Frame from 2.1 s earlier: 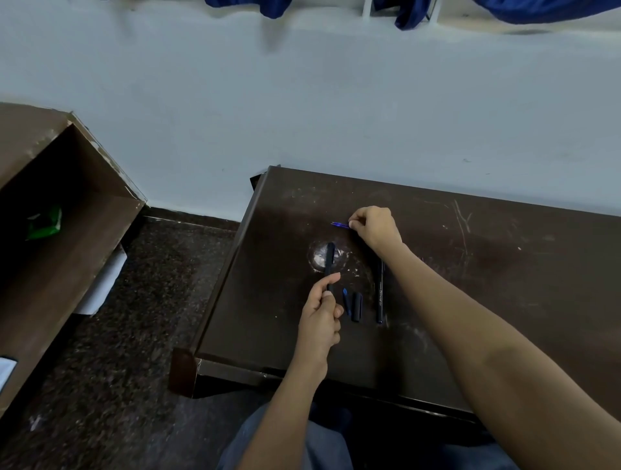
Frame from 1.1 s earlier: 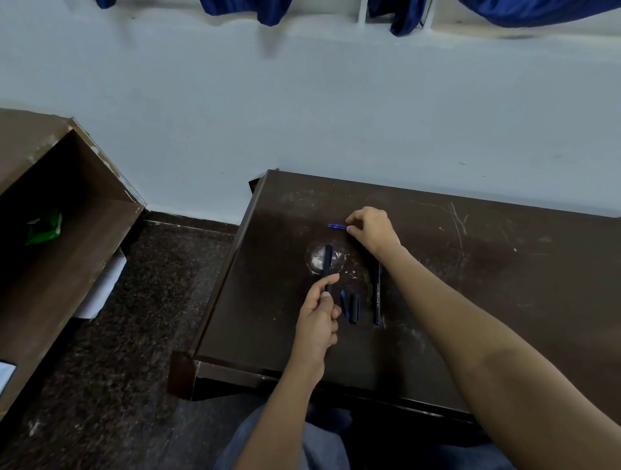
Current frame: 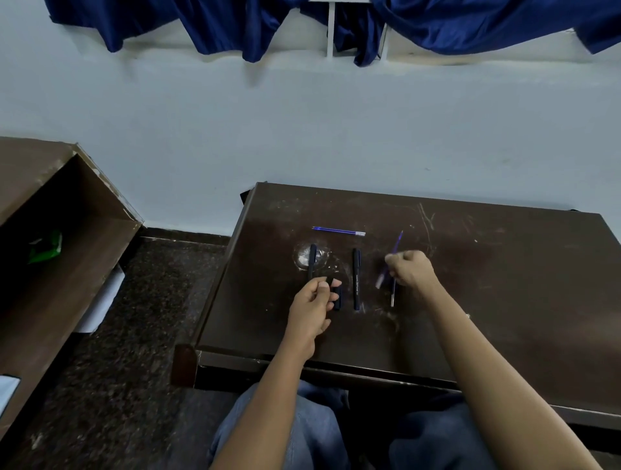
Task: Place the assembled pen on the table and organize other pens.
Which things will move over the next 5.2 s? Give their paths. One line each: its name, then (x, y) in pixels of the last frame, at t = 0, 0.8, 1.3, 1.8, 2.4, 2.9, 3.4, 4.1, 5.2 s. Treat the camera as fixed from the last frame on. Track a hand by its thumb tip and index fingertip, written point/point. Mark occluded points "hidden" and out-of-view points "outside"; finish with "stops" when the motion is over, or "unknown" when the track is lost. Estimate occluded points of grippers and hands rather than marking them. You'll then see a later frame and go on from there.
blue pen refill: (390, 260) (347, 244) (334, 250) (316, 257) (328, 258) (354, 261) (371, 285) hidden hidden
dark pen barrel: (328, 283) (322, 283) (317, 284) (309, 276) (322, 280) (340, 289) (352, 317) (386, 353) (399, 369)
blue-tipped pen grip section: (328, 293) (328, 293) (328, 293) (336, 274) (348, 243) (371, 227) (404, 239) (417, 312) (451, 346)
left hand: (327, 281)/(343, 281) (319, 281)/(336, 278) (314, 280)/(328, 277) (306, 278)/(320, 273) (320, 282)/(333, 277) (336, 289)/(352, 281) (347, 316)/(372, 307) (376, 363)/(417, 360) (384, 364)/(406, 382)
right hand: (388, 258)/(389, 269) (349, 245)/(343, 246) (333, 255)/(328, 256) (322, 286)/(331, 277) (356, 232)/(355, 231) (386, 209)/(385, 209) (428, 204)/(417, 197) (443, 268)/(429, 249) (437, 312)/(440, 308)

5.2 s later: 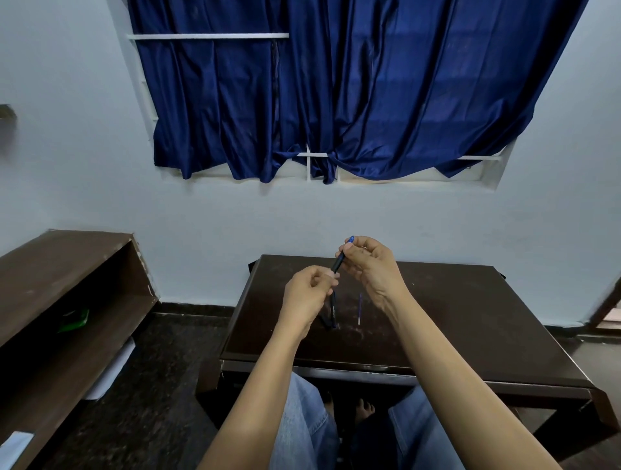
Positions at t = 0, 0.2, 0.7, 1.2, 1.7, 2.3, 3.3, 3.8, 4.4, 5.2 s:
dark pen barrel: (334, 270) (335, 269) (334, 268) (328, 271) (326, 273) (314, 267) (295, 292) (301, 289) (301, 285) (300, 297)
blue-tipped pen grip section: (344, 252) (343, 253) (340, 252) (336, 254) (332, 254) (320, 253) (298, 288) (305, 284) hidden hidden
dark pen cap: (325, 321) (325, 321) (325, 321) (325, 321) hidden hidden hidden (311, 273) (307, 274) (306, 286)
left hand: (329, 271)/(336, 273) (330, 266)/(341, 275) (332, 266)/(338, 272) (333, 266)/(331, 269) (326, 268)/(344, 276) (313, 267)/(323, 276) (293, 302)/(303, 304) (298, 297)/(308, 301) (300, 292)/(310, 295) (298, 305)/(305, 302)
right hand: (342, 247)/(343, 245) (339, 250)/(341, 249) (338, 249)/(339, 248) (335, 251)/(335, 250) (331, 249)/(321, 244) (317, 256)/(312, 252) (324, 317)/(320, 312) (313, 272)/(315, 266) (311, 272)/(310, 266) (301, 295)/(308, 280)

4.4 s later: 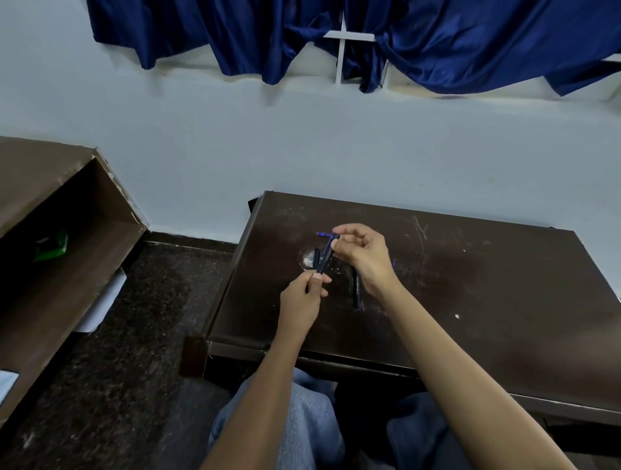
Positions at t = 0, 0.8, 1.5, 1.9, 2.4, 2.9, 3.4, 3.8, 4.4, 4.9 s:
dark pen barrel: (320, 269) (315, 285) (341, 276) (337, 276) (342, 269) (344, 269) (347, 266) stops
dark pen cap: (329, 249) (326, 263) (342, 268) (339, 270) (343, 263) (347, 261) stops
dark pen barrel: (315, 263) (315, 263) (315, 263) (315, 263) (315, 263) (315, 263) (315, 263) (314, 266) (304, 273) (325, 280)
dark pen cap: (316, 256) (316, 256) (316, 256) (316, 256) (316, 256) (316, 256) (316, 256) (317, 255) (304, 260) (331, 272)
left hand: (316, 272)/(331, 280) (312, 288)/(322, 283) (332, 294)/(327, 284) (330, 294)/(328, 286) (330, 292)/(330, 287) (330, 292)/(329, 287) (330, 292)/(329, 287) (302, 284)/(308, 274) (308, 280)/(315, 282) (320, 280)/(320, 306)
right hand: (335, 245)/(333, 234) (317, 274)/(328, 251) (341, 280)/(342, 264) (340, 286)/(344, 278) (347, 289)/(346, 279) (348, 286)/(348, 281) (349, 285)/(350, 280) (313, 280)/(322, 279) (308, 312)/(305, 308) (327, 275)/(324, 278)

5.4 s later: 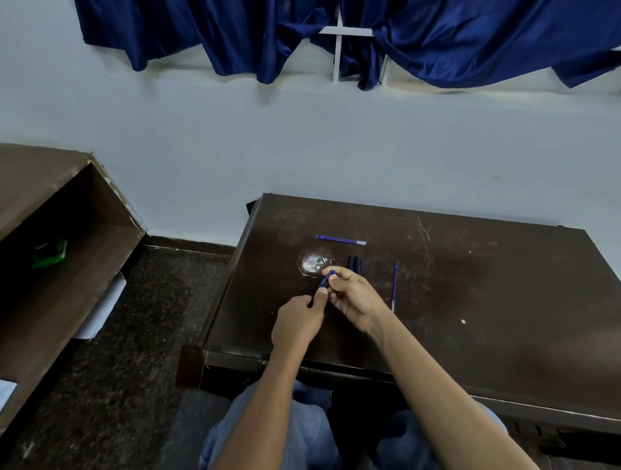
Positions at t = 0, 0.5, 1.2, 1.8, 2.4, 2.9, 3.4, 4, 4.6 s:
dark pen barrel: (321, 290) (312, 293) (313, 295) (333, 302) (341, 294) (333, 289) (331, 286) (336, 276) (333, 273)
dark pen cap: (329, 278) (341, 283) hidden hidden hidden hidden hidden hidden hidden
blue-tipped pen grip section: hidden (317, 285) (319, 286) (338, 290) (347, 277) (337, 275) (335, 274) (342, 264) (341, 261)
left hand: (322, 286)/(317, 316) (305, 295)/(312, 309) (313, 295)/(323, 297) (335, 297)/(346, 306) (340, 295)/(353, 301) (331, 293)/(344, 298) (330, 287)/(344, 293) (335, 278)/(348, 285) (333, 274)/(346, 280)
right hand: (329, 279)/(320, 272) (346, 290)/(346, 282) (320, 272)/(318, 287) (337, 276)/(329, 280) (340, 277)/(334, 267) (334, 276)/(334, 275) (336, 274)/(326, 267) (335, 268)/(334, 264) (333, 264)/(331, 258)

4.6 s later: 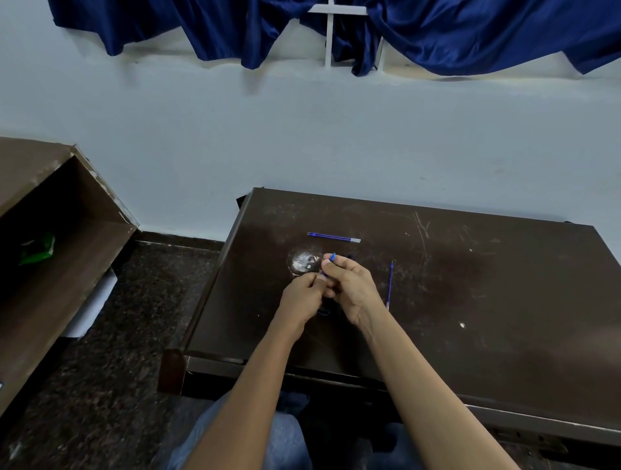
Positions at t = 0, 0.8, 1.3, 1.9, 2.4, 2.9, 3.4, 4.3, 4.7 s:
blue pen refill: hidden (298, 258) (294, 258) (295, 258) (327, 217) (314, 227) stops
dark pen barrel: (321, 275) (298, 275) (298, 275) (301, 273) stops
blue-tipped pen grip section: (331, 262) (318, 293) (313, 299) (316, 302) stops
left hand: (322, 276)/(336, 282) (294, 273)/(309, 272) (295, 274)/(310, 273) (300, 273)/(312, 271) (306, 272)/(320, 273) stops
right hand: (322, 265)/(320, 258) (326, 292)/(319, 286) (316, 302)/(315, 292) (313, 271)/(303, 267) (341, 214)/(333, 209) (337, 227)/(327, 228) (326, 236)/(325, 231) (331, 232)/(326, 228) (331, 232)/(327, 228)

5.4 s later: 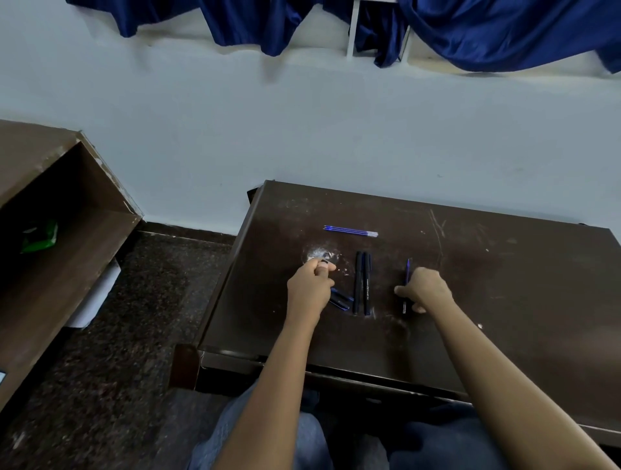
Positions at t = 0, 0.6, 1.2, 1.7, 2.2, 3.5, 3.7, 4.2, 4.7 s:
blue pen refill: (407, 285) (388, 232) (344, 236) (339, 238) (343, 245) hidden hidden hidden hidden
dark pen barrel: (322, 266) (332, 264) (326, 256) (326, 255) (326, 257) (346, 262) (350, 261) (346, 264) (340, 262)
blue-tipped pen grip section: (340, 304) (340, 304) (340, 304) (335, 294) (368, 233) (366, 245) (376, 243) (373, 247) (357, 242)
left hand: (319, 261)/(334, 264) (326, 268)/(340, 269) (323, 259)/(330, 250) (323, 257)/(328, 248) (324, 260)/(330, 252) (343, 255)/(357, 268) (353, 258)/(361, 263) (354, 261)/(354, 261) (337, 248)/(346, 262)
right hand: (397, 291)/(411, 290) (374, 240)/(369, 242) (349, 271)/(339, 266) (337, 296)/(338, 286) (367, 232)/(367, 229) (364, 240)/(362, 233) (370, 238)/(370, 233) (367, 242)/(368, 239) (353, 240)/(352, 237)

